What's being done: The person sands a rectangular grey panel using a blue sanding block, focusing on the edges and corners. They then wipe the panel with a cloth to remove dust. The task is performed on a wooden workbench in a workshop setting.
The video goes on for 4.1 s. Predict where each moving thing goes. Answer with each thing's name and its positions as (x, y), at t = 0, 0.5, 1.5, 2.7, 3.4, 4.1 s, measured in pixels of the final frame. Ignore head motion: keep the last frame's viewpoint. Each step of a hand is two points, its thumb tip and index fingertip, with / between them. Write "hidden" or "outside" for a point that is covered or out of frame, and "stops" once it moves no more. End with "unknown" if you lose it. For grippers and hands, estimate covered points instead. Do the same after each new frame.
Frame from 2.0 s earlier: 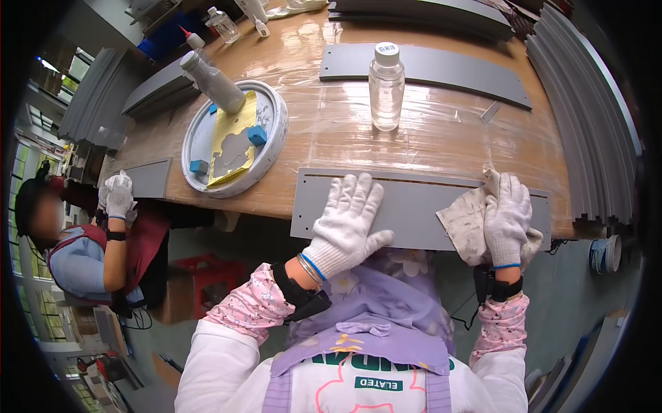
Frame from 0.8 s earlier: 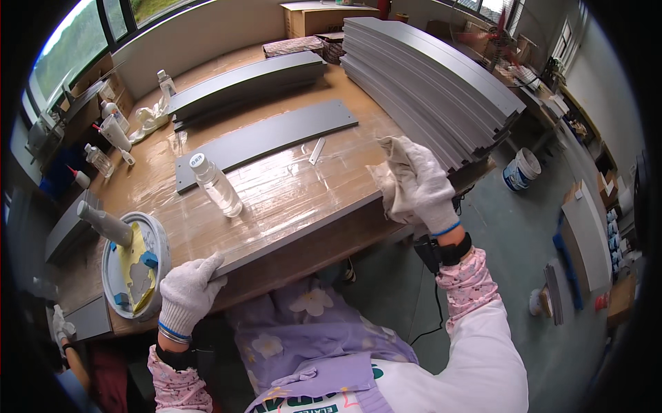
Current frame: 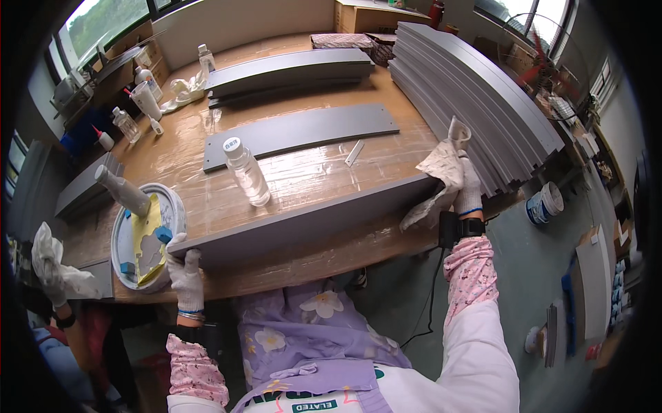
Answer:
grey grooved panel: (310, 219) (325, 250) (294, 275) (264, 279) (275, 290) (279, 297)
stained off-white cloth: (440, 176) (466, 213) (345, 141) stops
blue sanding block: (163, 234) (163, 234) (163, 234) (153, 240) (187, 308) (195, 329)
left hand: (195, 249)/(183, 239) (219, 282)/(215, 268) (243, 315)/(242, 305) (243, 303)/(255, 290) (248, 305)/(260, 294) (253, 302)/(266, 298)
right hand: (456, 157)/(450, 149) (470, 193)/(464, 185) (287, 276)/(276, 246) (158, 220)/(161, 231) (203, 300)/(182, 292) (204, 316)/(193, 326)

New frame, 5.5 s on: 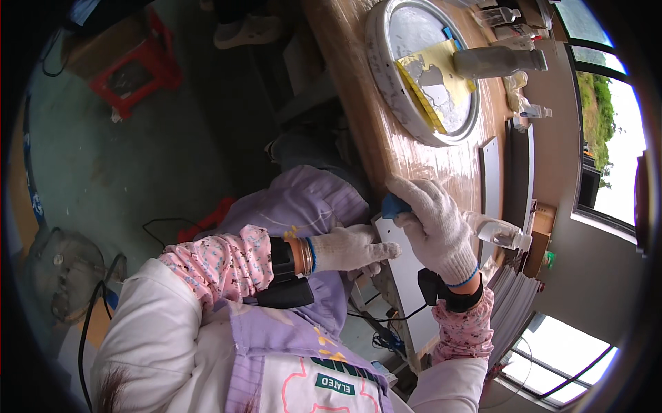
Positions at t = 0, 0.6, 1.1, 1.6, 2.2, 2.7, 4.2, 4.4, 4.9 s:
grey grooved panel: (416, 287) (409, 292) (423, 274) (417, 279) (433, 275) (435, 277) (415, 273) (409, 263) (410, 283)
blue sanding block: (394, 204) (393, 212) (434, 185) (415, 195) (438, 184) (441, 189) (443, 240) (438, 205) (435, 206)
left hand: (397, 249)/(381, 258) (391, 256)/(378, 264) (390, 260)/(374, 270) (392, 261)/(385, 257) (393, 283)/(403, 267) (397, 289)/(402, 274) (369, 251)/(382, 251) (374, 248)/(387, 251) (364, 236)/(375, 241)
right hand: (401, 220)/(391, 181) (401, 223)/(396, 185) (431, 198)/(436, 164) (429, 201)/(428, 169) (454, 178)/(433, 170) (449, 186)/(435, 171) (442, 238)/(453, 219) (434, 219)/(449, 200) (431, 222)/(447, 207)

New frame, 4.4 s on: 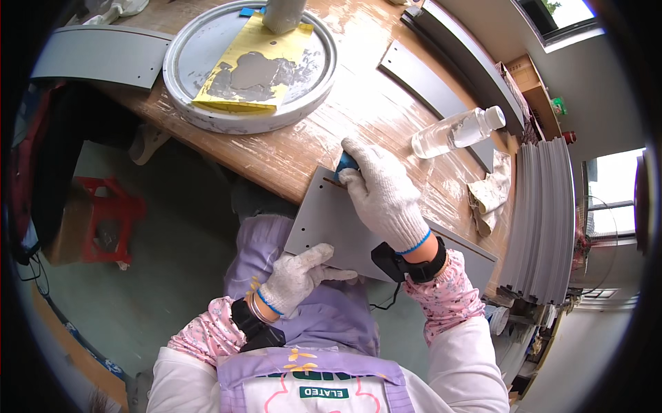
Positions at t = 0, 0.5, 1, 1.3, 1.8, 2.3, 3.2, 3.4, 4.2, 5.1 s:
grey grooved panel: (372, 235) (399, 248) (395, 249) (398, 250) (394, 249) (393, 250) (399, 249) (398, 255) (390, 264) (392, 263)
blue sanding block: (346, 163) (347, 166) (403, 199) (470, 230) (478, 237) (488, 244) (492, 263) (485, 269) stops
left hand: (323, 247)/(341, 240) (307, 243)/(326, 238) (299, 240)/(312, 245) (294, 238)/(309, 241) (296, 235)/(308, 233) (288, 232)/(298, 225) (318, 241)/(326, 238) (349, 248)/(357, 247) (342, 256)/(354, 255) (341, 255)/(355, 257)
right hand: (354, 179)/(356, 148) (358, 183)/(362, 156) (412, 211)/(419, 188) (469, 234)/(474, 218) (478, 240)/(483, 225) (486, 247)/(491, 230) (498, 267)/(497, 256) (491, 272)/(490, 262) (483, 272)/(492, 257) (486, 272)/(496, 260)

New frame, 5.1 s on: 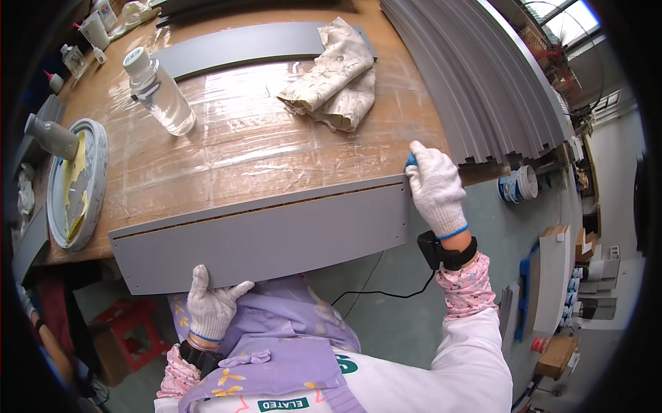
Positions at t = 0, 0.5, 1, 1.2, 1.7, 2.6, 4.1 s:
blue sanding block: (412, 161) (346, 179) (288, 187) (309, 186) (346, 181) (454, 189) (313, 180)
right hand: (411, 168)/(414, 144) (356, 185)/(356, 153) (303, 197)/(291, 163) (324, 192)/(313, 160) (357, 188)/(352, 156) (457, 199)/(449, 181) (326, 186)/(316, 156)

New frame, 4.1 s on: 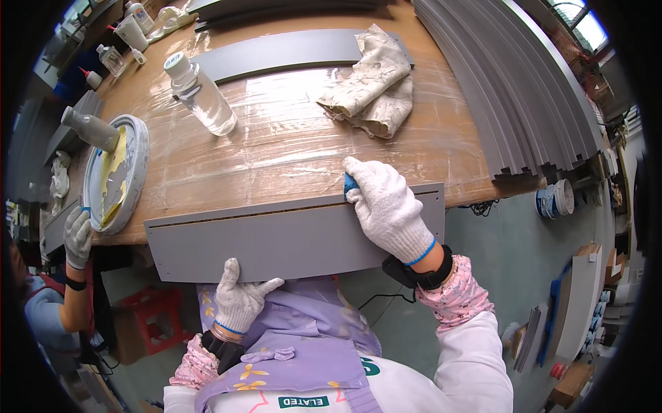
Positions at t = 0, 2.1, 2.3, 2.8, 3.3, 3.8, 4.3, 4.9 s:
grey grooved panel: (295, 240) (308, 234) (309, 232) (309, 230) (316, 229) (312, 224) (310, 260) (296, 267)
blue sanding block: (351, 184) (444, 212) (446, 199) (446, 230) (439, 267) (426, 262) (464, 245) (455, 239)
left hand: (227, 259)/(241, 252) (253, 251)/(268, 247) (254, 249)/(271, 245) (254, 248)/(266, 243) (248, 246)/(261, 239) (243, 243)/(258, 237) (221, 263)/(241, 257) (212, 269)/(234, 262)
right hand: (364, 191)/(355, 161) (452, 219)/(455, 191) (449, 206)/(458, 182) (451, 239)/(458, 216) (442, 271)/(444, 256) (429, 266)/(433, 251) (476, 251)/(467, 232) (461, 234)/(453, 227)

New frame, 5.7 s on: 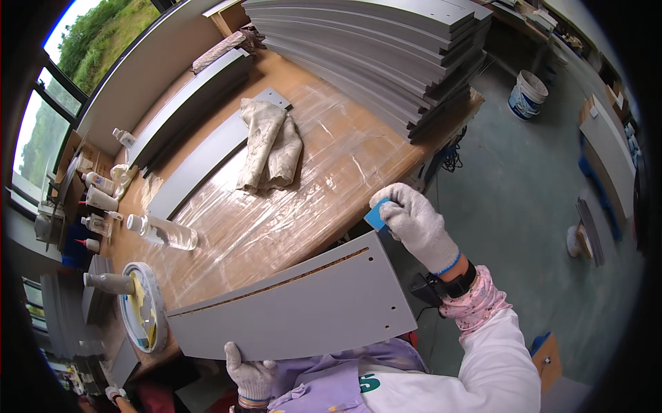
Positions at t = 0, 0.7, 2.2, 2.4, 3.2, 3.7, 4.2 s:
grey grooved panel: (294, 310) (281, 268) (276, 261) (274, 263) (260, 268) (267, 269) (253, 277)
blue sanding block: (378, 216) (388, 242) (328, 266) (396, 210) (341, 252) (309, 279) (252, 316)
left hand: (225, 342)/(241, 331) (249, 301)/(266, 293) (257, 286)/(280, 277) (251, 295)/(272, 289) (187, 329)/(190, 323) (193, 320)/(191, 314) (196, 320)/(193, 314)
right hand: (381, 205)/(373, 204) (381, 254)/(394, 227) (328, 276)/(327, 255) (389, 217)/(401, 196) (339, 262)/(340, 242) (316, 282)/(306, 265) (266, 318)/(247, 307)

